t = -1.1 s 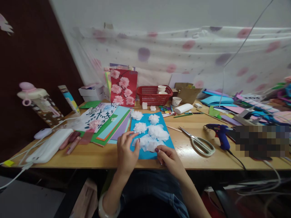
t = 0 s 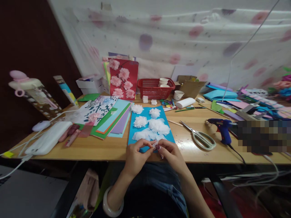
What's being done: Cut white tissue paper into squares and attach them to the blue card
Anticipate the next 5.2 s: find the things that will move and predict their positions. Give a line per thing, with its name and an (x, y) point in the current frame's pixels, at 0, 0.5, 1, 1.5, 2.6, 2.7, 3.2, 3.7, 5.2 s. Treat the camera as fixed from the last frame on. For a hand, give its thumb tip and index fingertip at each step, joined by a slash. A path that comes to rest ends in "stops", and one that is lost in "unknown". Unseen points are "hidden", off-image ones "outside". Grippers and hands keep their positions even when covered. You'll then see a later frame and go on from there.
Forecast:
thin white tissue piece: (153, 144) (153, 141) (156, 137) hidden hidden hidden hidden hidden hidden
left hand: (154, 147)/(152, 149) (148, 139)/(150, 139) (134, 130)/(134, 127) (158, 141)/(157, 138) (156, 141)/(156, 141) (155, 141)/(157, 142) (156, 144)/(162, 143) (158, 146)/(162, 143) (157, 144)/(159, 147)
right hand: (156, 145)/(154, 150) (154, 145)/(155, 149) (163, 134)/(162, 137) (162, 137)/(164, 127) (160, 145)/(159, 145) (161, 145)/(159, 144) (163, 143)/(162, 145) (168, 142)/(161, 147) (162, 144)/(160, 147)

